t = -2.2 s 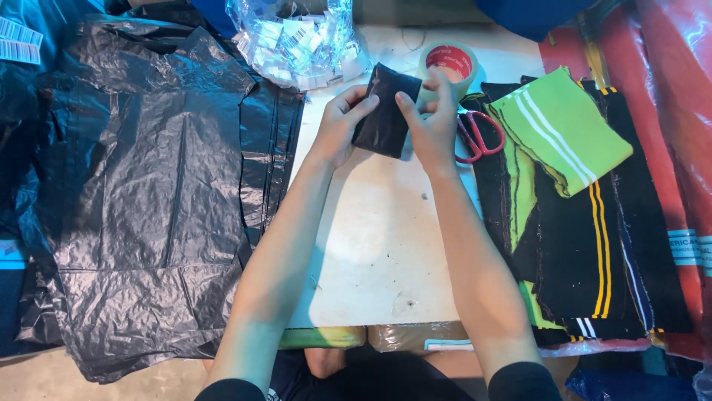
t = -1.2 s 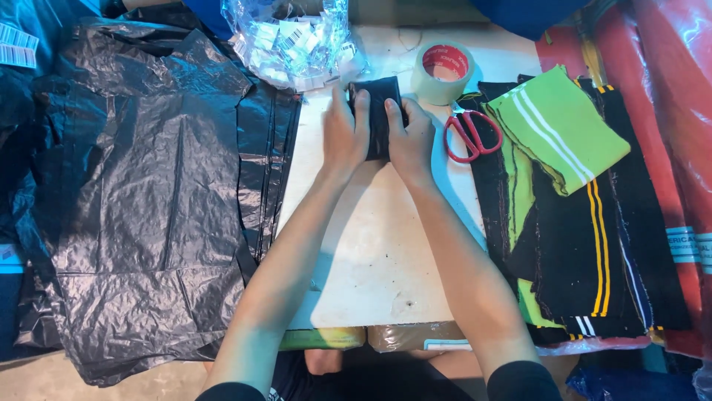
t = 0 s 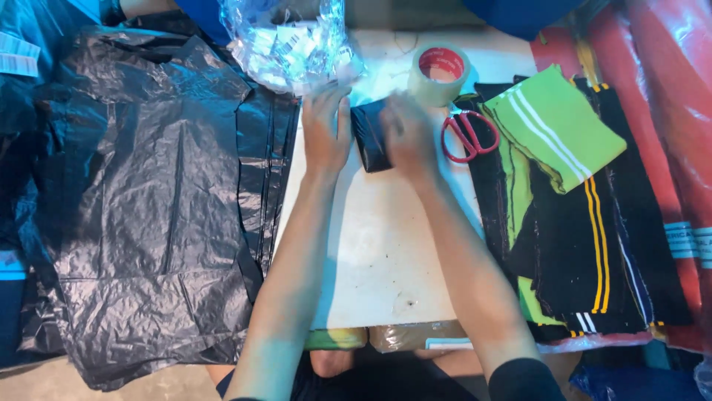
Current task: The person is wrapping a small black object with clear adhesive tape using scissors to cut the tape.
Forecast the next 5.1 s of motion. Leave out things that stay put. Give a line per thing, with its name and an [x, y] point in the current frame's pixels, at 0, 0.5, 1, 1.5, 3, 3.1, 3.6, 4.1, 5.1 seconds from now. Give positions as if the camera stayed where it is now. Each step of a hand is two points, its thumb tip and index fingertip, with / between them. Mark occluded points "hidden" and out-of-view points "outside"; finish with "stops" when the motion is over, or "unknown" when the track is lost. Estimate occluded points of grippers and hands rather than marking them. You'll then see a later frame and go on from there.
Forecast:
roll of clear tape with red core: [439, 74] [439, 71] [410, 72] [385, 94] [400, 100] [403, 99] [399, 98] [391, 96] [382, 96]
left hand: [345, 99]/[353, 89] [415, 134]/[392, 97] [370, 109]/[354, 69] [384, 126]/[349, 69] [405, 136]/[358, 68] [404, 135]/[359, 75] [399, 137]/[361, 77] [389, 128]/[351, 74] [373, 121]/[339, 74]
right hand: [384, 112]/[385, 99] [435, 96]/[433, 80] [420, 106]/[416, 94] [406, 126]/[397, 116] [419, 124]/[409, 125] [421, 124]/[409, 123] [412, 125]/[409, 123] [397, 129]/[400, 119] [398, 127]/[399, 114]

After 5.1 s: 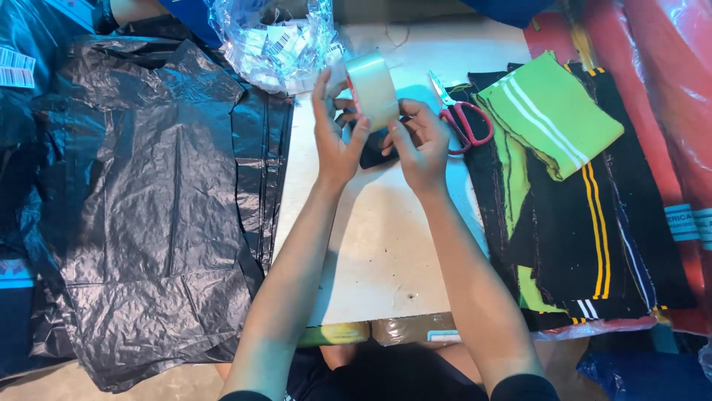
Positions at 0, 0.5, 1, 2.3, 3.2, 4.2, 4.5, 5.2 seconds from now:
roll of clear tape with red core: [373, 91] [380, 93] [382, 95] [369, 106] [360, 104] [359, 103] [361, 103] [350, 100]
left hand: [365, 117]/[329, 72] [378, 124]/[340, 74] [395, 135]/[358, 84] [362, 130]/[339, 69] [363, 120]/[330, 75] [375, 125]/[331, 78] [376, 124]/[329, 77] [364, 119]/[311, 80]
right hand: [390, 122]/[391, 109] [399, 122]/[396, 109] [400, 121]/[397, 121] [399, 118]/[384, 113] [399, 113]/[390, 89] [398, 115]/[390, 116] [400, 116]/[393, 115] [415, 124]/[400, 122]

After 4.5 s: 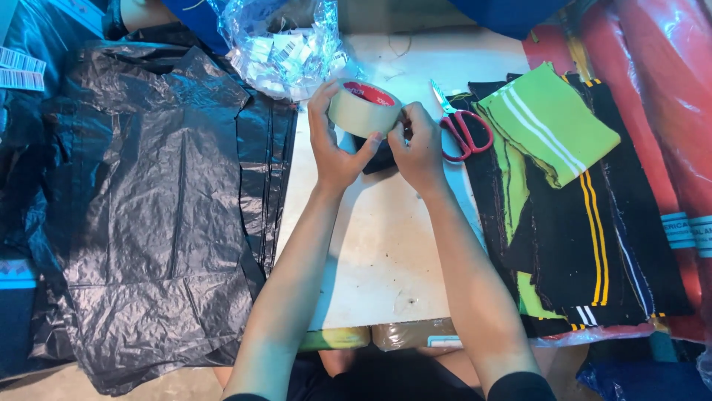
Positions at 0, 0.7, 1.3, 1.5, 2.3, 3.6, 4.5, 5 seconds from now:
roll of clear tape with red core: [364, 109] [353, 106] [355, 107] [358, 109] [339, 110] [355, 111] [364, 136] [363, 167]
left hand: [378, 130]/[333, 83] [366, 125]/[316, 86] [373, 126]/[322, 85] [376, 131]/[326, 87] [334, 128]/[301, 81] [360, 130]/[315, 84] [340, 147]/[361, 90] [374, 171]/[402, 132]
right hand: [401, 122]/[394, 121] [416, 130]/[401, 128] [396, 116]/[390, 115] [398, 117]/[390, 118] [401, 116]/[390, 114] [398, 113]/[403, 103] [420, 121]/[423, 128] [417, 131]/[419, 140]

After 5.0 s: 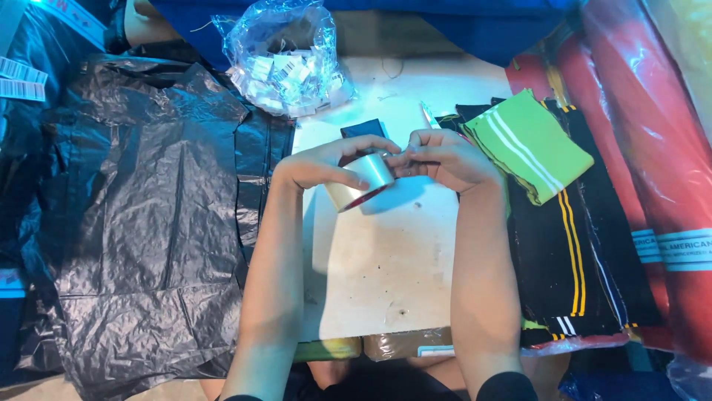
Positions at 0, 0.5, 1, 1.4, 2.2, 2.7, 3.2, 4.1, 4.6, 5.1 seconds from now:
roll of clear tape with red core: [359, 182] [357, 183] [360, 180] [361, 178] [361, 142] [356, 140] [356, 147] [352, 143] [379, 144] [431, 87]
red-handled scissors: [428, 118] [428, 118] [428, 118] [428, 118] [441, 142] [449, 145] [415, 149] [436, 165] [459, 164] [459, 164]
left hand: [370, 185]/[396, 150] [366, 197]/[398, 158] [371, 197]/[405, 148] [371, 195]/[408, 147] [376, 152]/[380, 88] [370, 153]/[372, 86] [371, 167]/[375, 90] [365, 160]/[364, 81] [347, 124]/[358, 70] [347, 113]/[350, 110]
right hand: [410, 149]/[411, 157] [411, 150]/[414, 161] [415, 142]/[415, 152] [414, 140]/[413, 146] [440, 151]/[452, 140] [441, 163]/[422, 129] [405, 162]/[401, 131] [438, 162]/[447, 140] [384, 147]/[396, 111] [398, 95]/[415, 74]

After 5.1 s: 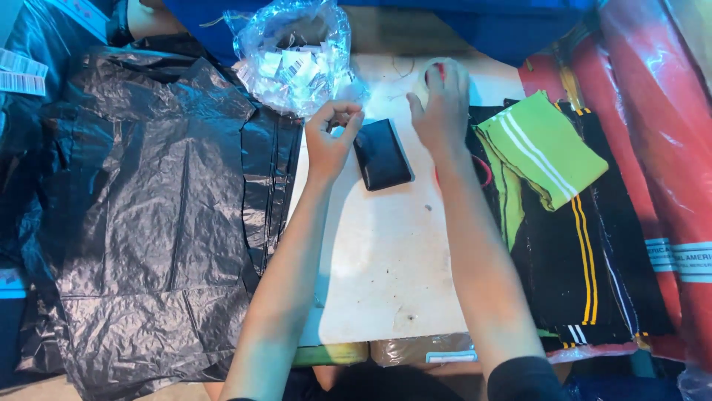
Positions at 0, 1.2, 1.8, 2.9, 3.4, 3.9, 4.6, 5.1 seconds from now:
left hand: [358, 112]/[360, 109] [364, 112]/[360, 106] [391, 138]/[396, 132] [388, 147]/[395, 125] [388, 151]/[396, 131] [389, 153]/[385, 127] [383, 143]/[382, 132] [389, 149]/[388, 129]
right hand: [409, 93]/[427, 71] [389, 159]/[381, 148] [401, 129]/[386, 131] [402, 121]/[393, 119] [402, 128]/[412, 117] [434, 108]/[437, 102] [408, 122]/[405, 120] [418, 122]/[409, 118]

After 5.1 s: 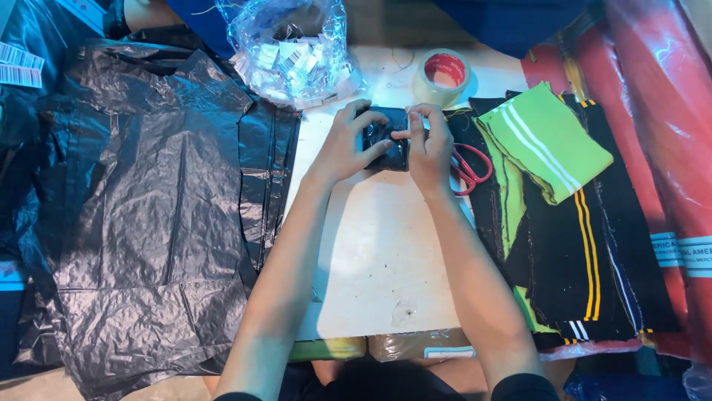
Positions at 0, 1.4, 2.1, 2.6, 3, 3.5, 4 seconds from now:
left hand: [388, 143]/[387, 122] [389, 146]/[369, 109] [387, 148]/[371, 110] [385, 144]/[381, 124] [380, 134]/[378, 134] [382, 126]/[357, 89] [384, 127]/[365, 95]
right hand: [417, 115]/[408, 112] [396, 116]/[392, 116] [392, 131]/[384, 131] [403, 152]/[386, 141] [417, 149]/[392, 146] [395, 127]/[400, 117] [391, 124]/[392, 125]

